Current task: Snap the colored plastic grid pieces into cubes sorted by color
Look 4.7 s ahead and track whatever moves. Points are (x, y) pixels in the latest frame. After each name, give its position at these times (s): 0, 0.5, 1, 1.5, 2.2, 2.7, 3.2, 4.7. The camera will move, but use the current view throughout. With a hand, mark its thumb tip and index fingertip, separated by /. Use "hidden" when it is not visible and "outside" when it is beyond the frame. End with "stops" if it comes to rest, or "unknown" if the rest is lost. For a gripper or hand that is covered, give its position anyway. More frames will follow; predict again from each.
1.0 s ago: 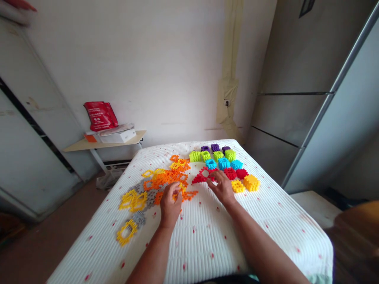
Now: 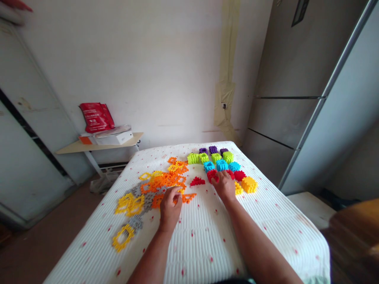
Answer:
left hand: (178, 195)/(181, 190) (155, 195)/(158, 192) (162, 199)/(165, 198) (176, 204)/(176, 197) (165, 197)/(167, 193) (167, 197)/(169, 194) (171, 198)/(172, 194) (176, 201)/(178, 197)
right hand: (214, 178)/(215, 178) (199, 191)/(200, 196) (196, 201)/(196, 205) stops

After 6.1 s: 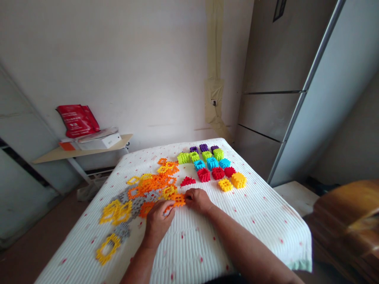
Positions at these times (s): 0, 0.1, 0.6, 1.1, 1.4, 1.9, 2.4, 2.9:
orange square grid piece: (178, 200) (178, 199) (178, 200) (178, 200) (178, 200) (178, 200) (181, 206) (181, 209)
left hand: (171, 207)/(173, 204) (172, 207)/(174, 204) (172, 207)/(174, 205) (171, 207)/(174, 205) (172, 207)/(174, 205) (172, 208)/(174, 207) (179, 216)/(183, 217) (172, 210)/(176, 212)
right hand: (187, 200)/(186, 202) (188, 200)/(186, 202) (188, 200)/(187, 202) (188, 200)/(187, 202) (188, 200)/(186, 202) (188, 199)/(187, 202) (194, 199)/(193, 201) (185, 211)/(190, 203)

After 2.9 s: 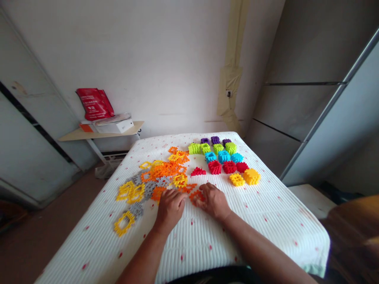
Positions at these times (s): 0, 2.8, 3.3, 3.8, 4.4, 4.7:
orange square grid piece: (197, 198) (250, 177) stops
orange square grid piece: (158, 193) (158, 193) (158, 193) (158, 193) (158, 193) (165, 174)
left hand: (183, 198)/(187, 199) (161, 250)/(165, 226) (163, 237)/(166, 216) (166, 236)/(168, 213) (156, 187)/(162, 183) (157, 182)/(160, 181)

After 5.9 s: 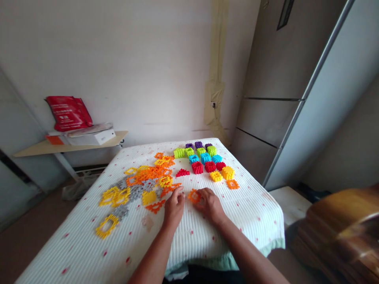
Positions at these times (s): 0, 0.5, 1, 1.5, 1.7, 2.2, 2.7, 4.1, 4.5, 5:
orange square grid piece: (194, 197) (233, 183) stops
orange square frame piece: hidden hidden hidden hidden hidden hidden hidden (130, 174) (185, 184) (198, 192)
left hand: (183, 196)/(183, 189) (183, 197)/(185, 192) (183, 198)/(186, 193) (145, 180)/(149, 176) (140, 182)/(144, 178) (137, 185)/(141, 178) (144, 182)/(146, 176) (131, 180)/(129, 170) (184, 184)/(182, 178) (199, 192)/(196, 187)
right hand: (198, 202)/(197, 193) (234, 186)/(237, 186) (232, 187)/(236, 186) (228, 187)/(229, 186) (228, 187)/(228, 187) (228, 188)/(228, 187) (228, 188)/(228, 188) (228, 188)/(229, 192) (217, 193)/(215, 186) (201, 199)/(200, 190)

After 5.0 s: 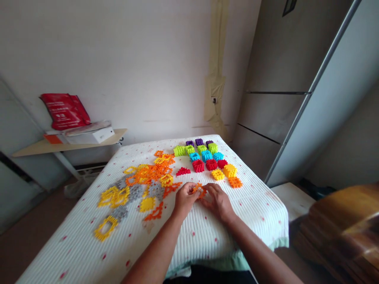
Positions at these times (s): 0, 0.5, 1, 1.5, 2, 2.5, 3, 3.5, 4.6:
orange square frame piece: (199, 191) (235, 180) stops
orange square grid piece: hidden hidden hidden hidden hidden (154, 162) (163, 182) (166, 190) (155, 193)
left hand: (200, 192)/(197, 186) (196, 188)/(195, 186) (196, 190)/(196, 188) (160, 174)/(163, 171) (166, 163)/(161, 159) (160, 165)/(158, 158) (162, 188)/(160, 172) (166, 196)/(167, 179) (160, 165)/(160, 163)
right hand: (202, 199)/(202, 189) (235, 184)/(237, 181) (236, 185)/(238, 184) (232, 183)/(234, 179) (228, 188)/(228, 184) (229, 188)/(228, 185) (226, 188)/(225, 187) (183, 198)/(185, 202) (185, 200)/(185, 205)

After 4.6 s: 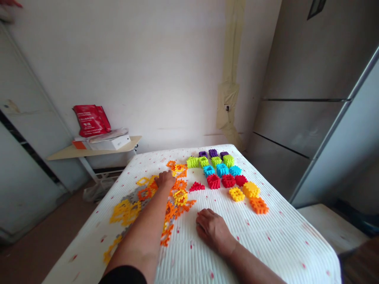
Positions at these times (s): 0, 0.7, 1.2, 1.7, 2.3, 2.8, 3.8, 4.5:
yellow square grid piece: (172, 174) (179, 189) (195, 208) (205, 201) (237, 193) stops
yellow square grid piece: hidden hidden hidden hidden hidden (179, 170) hidden (188, 206)
left hand: (173, 178)/(173, 175) (172, 187)/(179, 187) (189, 203)/(194, 197) (189, 203)/(195, 197) (191, 205)/(197, 201) (181, 184)/(182, 184) unknown
right hand: (201, 224)/(200, 230) (202, 219)/(200, 222) (199, 222)/(201, 204) (209, 209)/(210, 199) (237, 197)/(241, 198) (227, 201)/(226, 201) (222, 207)/(219, 209) (219, 209)/(217, 214)

